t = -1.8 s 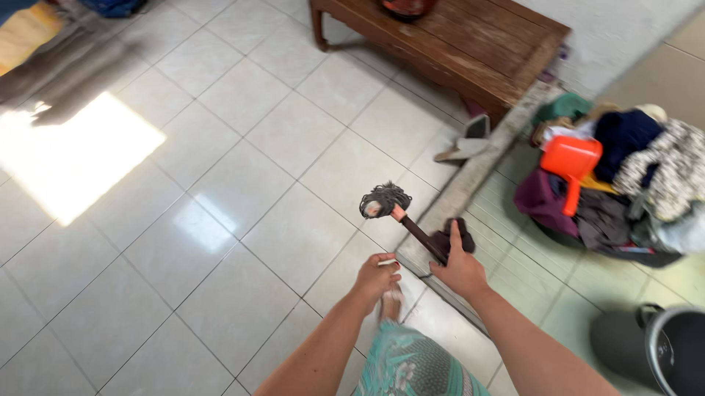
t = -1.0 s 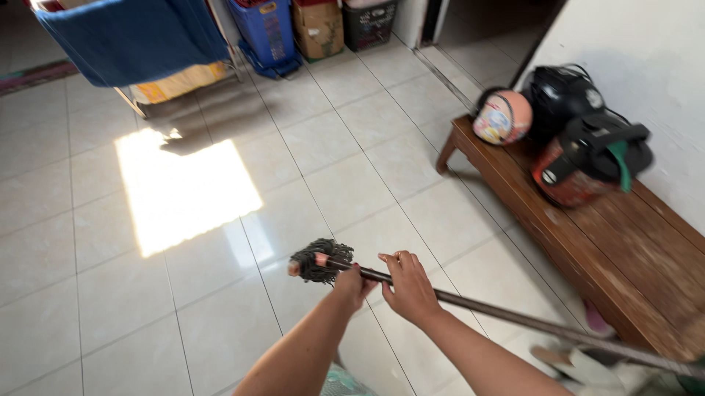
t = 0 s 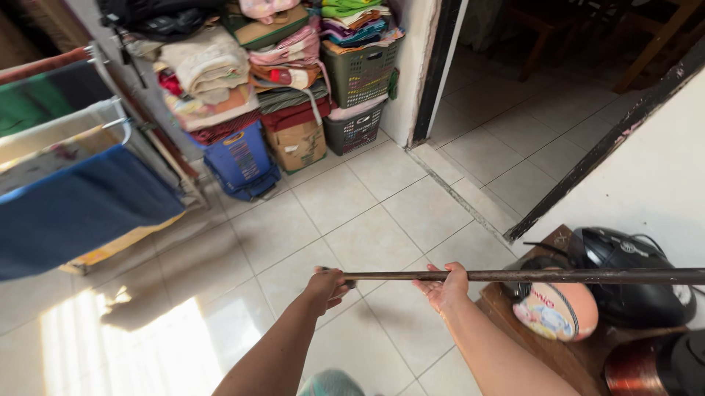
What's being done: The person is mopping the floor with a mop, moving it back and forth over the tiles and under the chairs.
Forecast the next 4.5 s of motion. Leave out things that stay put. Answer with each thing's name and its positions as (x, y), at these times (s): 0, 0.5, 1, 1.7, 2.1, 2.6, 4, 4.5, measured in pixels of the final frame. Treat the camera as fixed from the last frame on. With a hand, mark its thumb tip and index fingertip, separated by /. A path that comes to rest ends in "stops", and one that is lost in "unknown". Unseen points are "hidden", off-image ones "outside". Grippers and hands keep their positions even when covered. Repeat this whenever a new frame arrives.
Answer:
string mop with long dark handle: (383, 276) (478, 196) (524, 141) (557, 130) (605, 123) (688, 91) outside outside
left hand: (339, 275)/(336, 273) (423, 171)/(424, 171) (502, 117)/(503, 119) (553, 63)/(554, 66) (603, 62)/(605, 67) outside outside outside
right hand: (447, 266)/(437, 270) (501, 196)/(495, 200) (547, 151)/(543, 155) (580, 124)/(576, 133) (641, 118)/(632, 126) outside/(704, 92) outside outside

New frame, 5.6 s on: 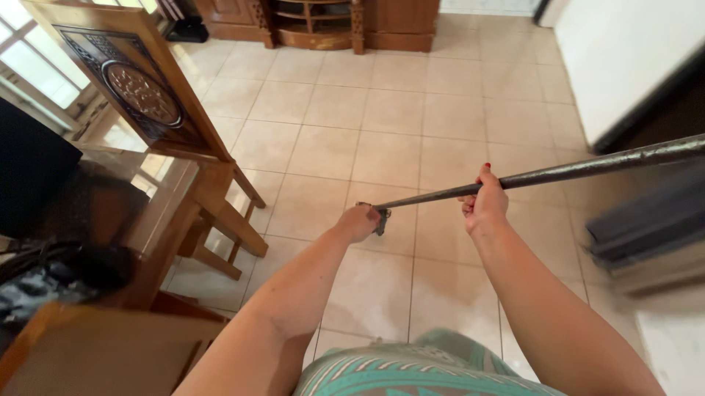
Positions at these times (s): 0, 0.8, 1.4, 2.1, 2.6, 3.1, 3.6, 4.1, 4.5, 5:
string mop with long dark handle: (432, 197) (339, 50) (290, 7) outside outside outside outside outside (1, 26) (11, 49)
left hand: (378, 220)/(374, 218) (334, 88)/(334, 86) (287, 30)/(282, 17) outside outside outside outside (81, 5)/(83, 3) (51, 49)/(32, 51) (65, 82)/(65, 84)
right hand: (485, 165)/(483, 184) (355, 18)/(357, 32) outside outside outside outside outside outside outside outside

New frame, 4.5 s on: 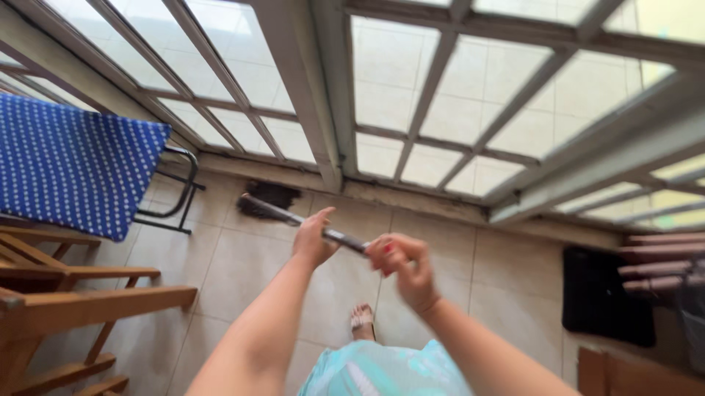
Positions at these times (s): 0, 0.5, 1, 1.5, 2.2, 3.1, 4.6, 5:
string mop with long dark handle: (297, 221) (285, 221) (422, 287) (643, 375) (538, 354) (350, 287) (334, 344) (235, 323)
left hand: (339, 241)/(333, 212) (318, 240)/(320, 234) (446, 304)/(458, 296) outside (592, 345)/(578, 344) (398, 280)/(405, 268) (400, 309)/(401, 311) (291, 307)/(288, 297)
right hand: (391, 247)/(374, 259) (365, 246)/(364, 272) (605, 389)/outside outside outside (477, 320)/(464, 313) (503, 382)/outside (322, 363)/(321, 385)

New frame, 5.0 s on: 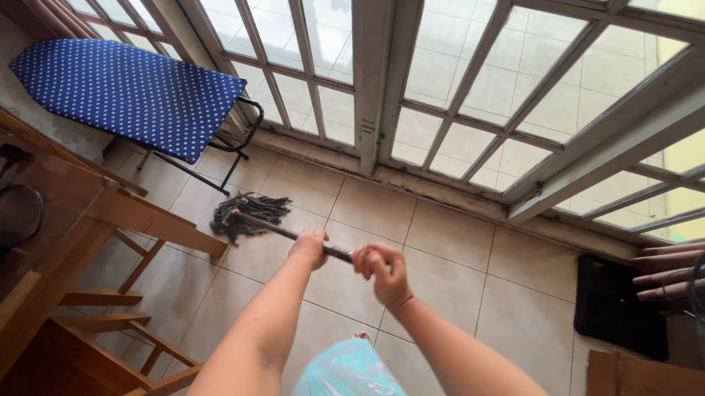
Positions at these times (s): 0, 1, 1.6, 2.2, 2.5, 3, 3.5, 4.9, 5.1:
string mop with long dark handle: (291, 235) outside (531, 389) (273, 305) (327, 339) outside outside outside outside
left hand: (329, 249)/(327, 241) outside (566, 359)/(544, 356) (331, 298)/(322, 300) (377, 326)/(376, 318) outside outside outside outside
right hand: (375, 250)/(371, 270) outside outside (364, 341)/(361, 366) (452, 371)/(438, 372) outside outside outside outside

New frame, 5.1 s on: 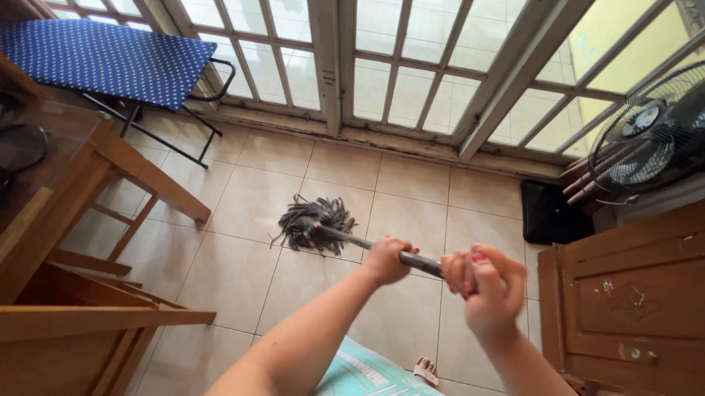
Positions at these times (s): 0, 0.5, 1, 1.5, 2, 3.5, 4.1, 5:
string mop with long dark handle: (363, 243) (368, 256) (375, 264) (380, 264) (261, 244) (297, 294) (166, 282) (171, 282)
left hand: (416, 252)/(410, 259) (418, 256)/(410, 263) (421, 263)/(411, 273) (434, 263)/(426, 273) (315, 237)/(312, 246) (368, 269)/(359, 278) (247, 267)/(236, 285) (252, 257)/(252, 273)
right hand: (478, 261)/(480, 286) (476, 269)/(478, 298) (485, 285)/(490, 318) (511, 282)/(513, 313) (346, 231)/(350, 249) (421, 274)/(425, 296) (230, 273)/(233, 292) (237, 255)/(244, 279)

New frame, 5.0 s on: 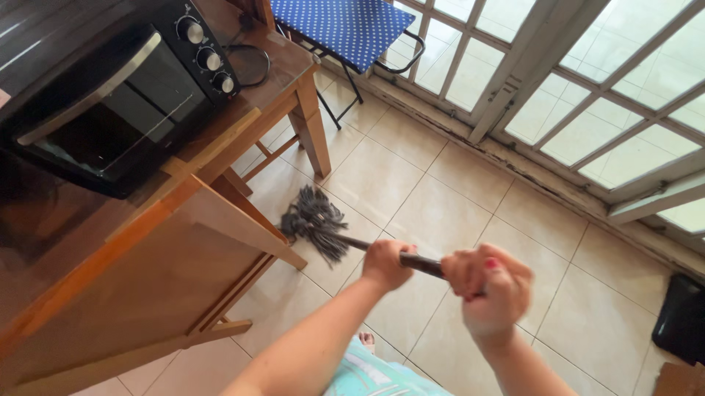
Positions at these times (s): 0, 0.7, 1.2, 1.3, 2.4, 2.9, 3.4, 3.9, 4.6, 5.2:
string mop with long dark handle: (361, 245) (371, 260) (358, 238) (378, 247) outside (419, 314) (374, 292) (367, 317) (408, 330) outside
left hand: (416, 247)/(408, 261) (430, 263)/(419, 280) (402, 253)/(394, 248) (428, 266)/(421, 258) outside (470, 326)/(465, 328) (423, 304)/(413, 305) (413, 328)/(404, 329) (447, 357)/(454, 333) outside
right hand: (489, 264)/(483, 290) (512, 287)/(501, 316) (450, 285)/(445, 303) (495, 296)/(487, 316) outside outside (500, 383)/outside outside outside outside

